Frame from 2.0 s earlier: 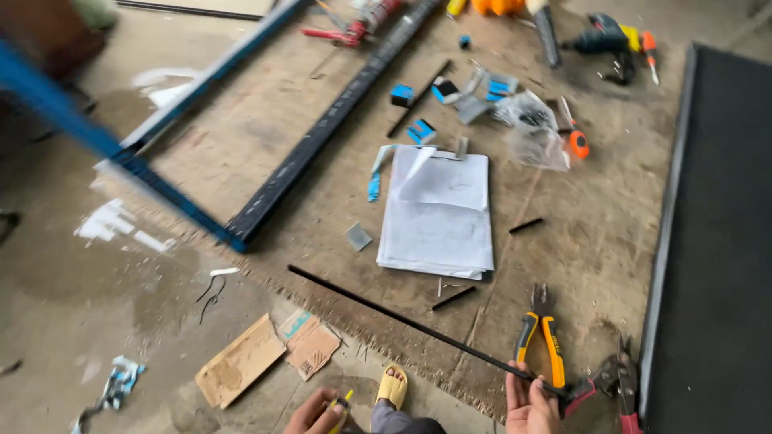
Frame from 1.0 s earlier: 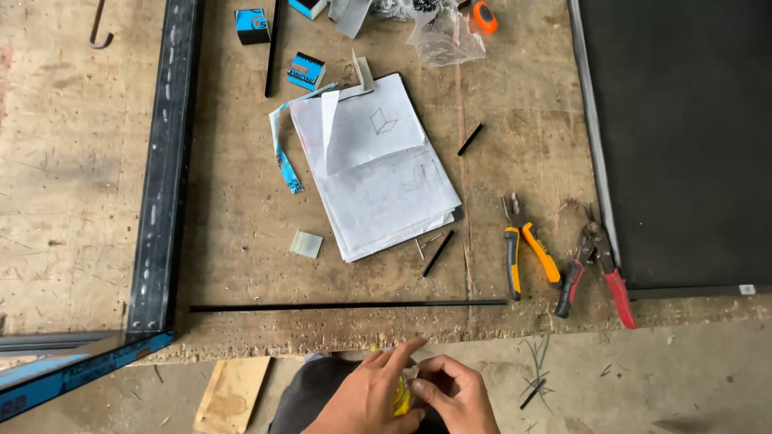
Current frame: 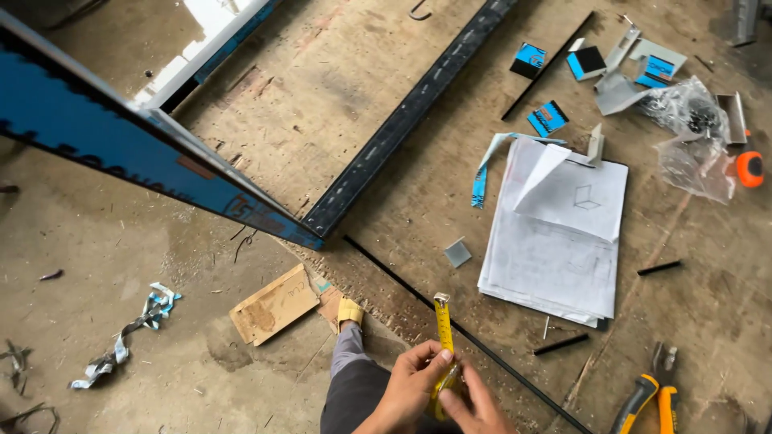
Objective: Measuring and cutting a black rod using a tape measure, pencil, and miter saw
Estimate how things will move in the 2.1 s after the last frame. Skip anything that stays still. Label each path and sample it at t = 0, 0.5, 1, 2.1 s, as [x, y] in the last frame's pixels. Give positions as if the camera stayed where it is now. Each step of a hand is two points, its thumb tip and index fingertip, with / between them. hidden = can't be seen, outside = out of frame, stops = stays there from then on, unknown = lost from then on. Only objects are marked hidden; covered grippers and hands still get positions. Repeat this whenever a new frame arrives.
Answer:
long thin black rod: [468, 336] [458, 335] [452, 343] [517, 321]
yellow tape measure: [444, 392] [405, 380] [404, 381] [457, 349]
left hand: [450, 353]/[451, 362] [413, 345]/[416, 352] [408, 339]/[412, 348] [458, 302]/[465, 316]
right hand: [446, 388]/[455, 349] [475, 357]/[474, 345] [492, 388]/[480, 380] [526, 396]/[512, 384]

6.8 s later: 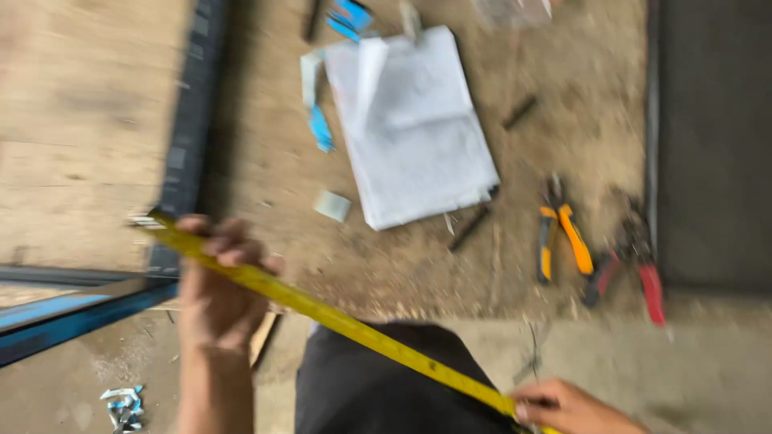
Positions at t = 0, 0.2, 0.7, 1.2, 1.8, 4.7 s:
long thin black rod: hidden hidden [364, 348] [374, 278] [296, 225] hidden
yellow tape measure: [537, 424] outside outside [635, 393] [502, 326] hidden
left hand: [197, 257]/[191, 231] [182, 270]/[176, 260] [227, 275]/[221, 270] [399, 287]/[404, 283] [317, 235]/[316, 232] unknown
right hand: [514, 417]/[501, 411] outside outside [572, 371]/[570, 380] [465, 312]/[462, 313] outside

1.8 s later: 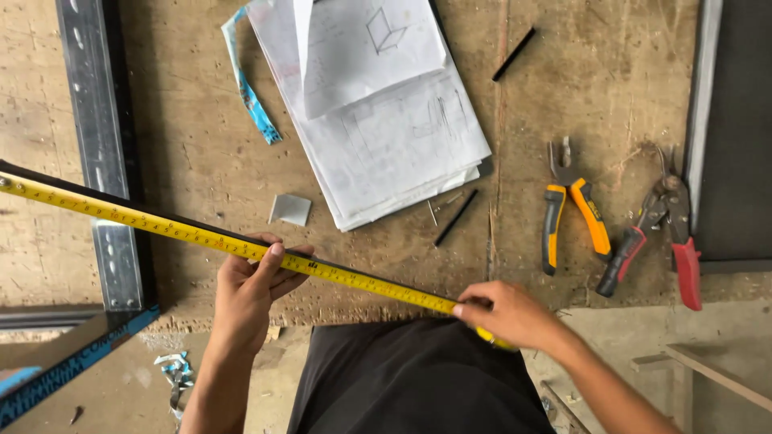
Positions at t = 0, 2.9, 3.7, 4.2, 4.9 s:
long thin black rod: [251, 239] hidden hidden hidden [242, 174]
yellow tape measure: [495, 334] hidden hidden hidden [367, 209]
yellow pencil: hidden outside hidden hidden [369, 150]
right hand: [454, 315]/[454, 311] outside unknown

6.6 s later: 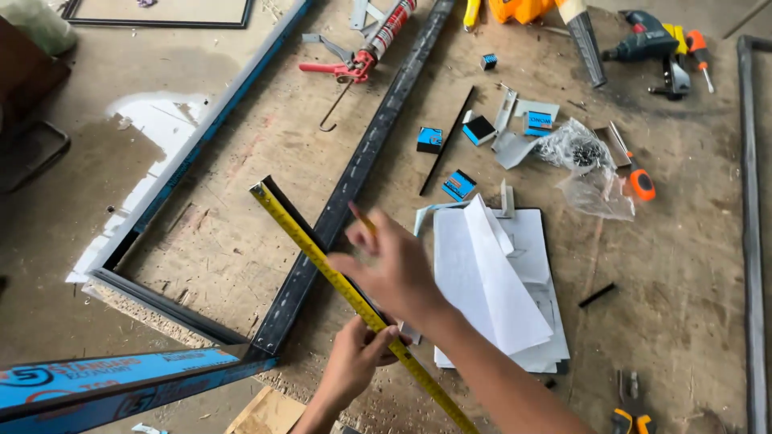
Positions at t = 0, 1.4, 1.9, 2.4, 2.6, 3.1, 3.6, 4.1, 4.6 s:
long thin black rod: [368, 303] [373, 278] [376, 292] [373, 295] [372, 296] [370, 299] [353, 307] [361, 293] [364, 302]
yellow tape measure: [380, 328] [387, 311] [387, 310] outside outside outside outside outside outside
yellow pencil: [365, 223] [250, 157] [248, 150] [492, 285] [500, 418] outside outside outside outside
left hand: [395, 328]/[393, 330] [421, 330]/[421, 336] [419, 332]/[418, 337] [409, 328]/[404, 327] [401, 328]/[396, 328] [394, 326]/[391, 329] [368, 323]/[366, 321] [379, 312]/[377, 311] [374, 311]/[372, 309]
right hand: [334, 266]/[363, 252] [292, 192]/[281, 172] [293, 179]/[280, 168] [463, 301]/[486, 316] outside/[491, 429] outside outside outside outside

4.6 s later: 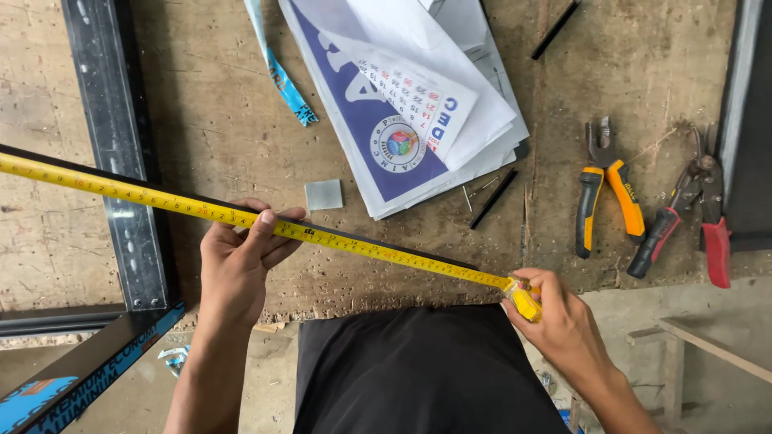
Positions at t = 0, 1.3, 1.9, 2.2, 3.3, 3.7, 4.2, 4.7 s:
long thin black rod: [247, 209] [259, 215] [237, 209] [225, 211] [218, 216] [211, 214] [221, 224] [225, 227]
yellow tape measure: [525, 300] [515, 300] [462, 287] [493, 291] [475, 282] [469, 274] [492, 274] [478, 263]
yellow pencil: [534, 291] [538, 283] [467, 264] [499, 271] [488, 267] [466, 265] [426, 262] [397, 256]
left hand: [269, 213]/[266, 211] [284, 221]/[282, 212] [293, 221]/[289, 218] [271, 219]/[266, 218] [255, 220]/[253, 220] [251, 220]/[248, 217] [254, 228]/[250, 228] [257, 228]/[251, 227]
right hand: [506, 307]/[529, 291] [508, 314]/[519, 274] [467, 301]/[466, 263] [495, 309]/[498, 280] [471, 295]/[486, 269] [448, 286]/[481, 286] [402, 254]/[379, 258] [369, 247]/[367, 246]

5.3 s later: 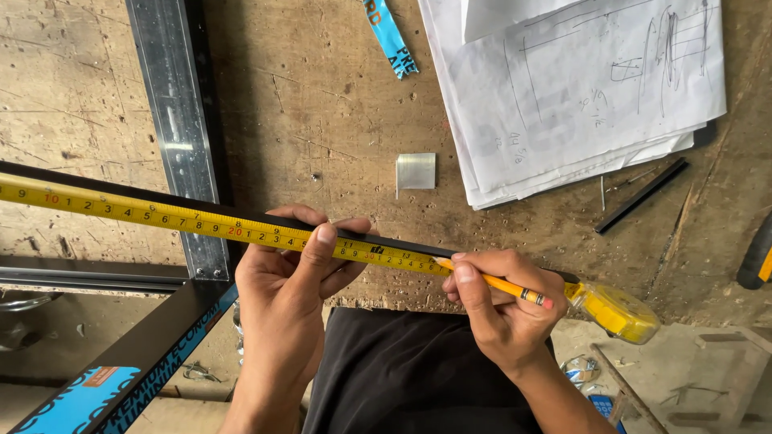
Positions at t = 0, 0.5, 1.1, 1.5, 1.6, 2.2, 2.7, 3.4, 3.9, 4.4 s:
long thin black rod: [296, 223] [297, 223] [297, 221] [297, 219] [297, 218] [298, 216] [288, 213] [294, 207] [353, 221] [418, 238]
yellow tape measure: [616, 312] [612, 307] [610, 305] [610, 306] [611, 306] [614, 306] [586, 296] [606, 313] [716, 328] outside
yellow pencil: [495, 281] [492, 276] [492, 275] [493, 273] [494, 272] [496, 271] [621, 299] [641, 289] [716, 295] outside
left hand: [325, 229]/[318, 225] [325, 226]/[319, 223] [325, 225]/[319, 220] [326, 223]/[319, 218] [328, 221]/[320, 217] [326, 221]/[319, 215] [321, 218]/[314, 213] [322, 213]/[317, 210] [386, 220]/[393, 226] [393, 217]/[404, 222]
right hand: [467, 263]/[460, 262] [464, 258]/[457, 256] [463, 256]/[456, 256] [464, 256]/[456, 254] [466, 256]/[458, 253] [467, 254]/[457, 252] [582, 274]/[566, 257] [598, 299]/[610, 284] [673, 299]/[683, 286] [736, 311]/[759, 307]

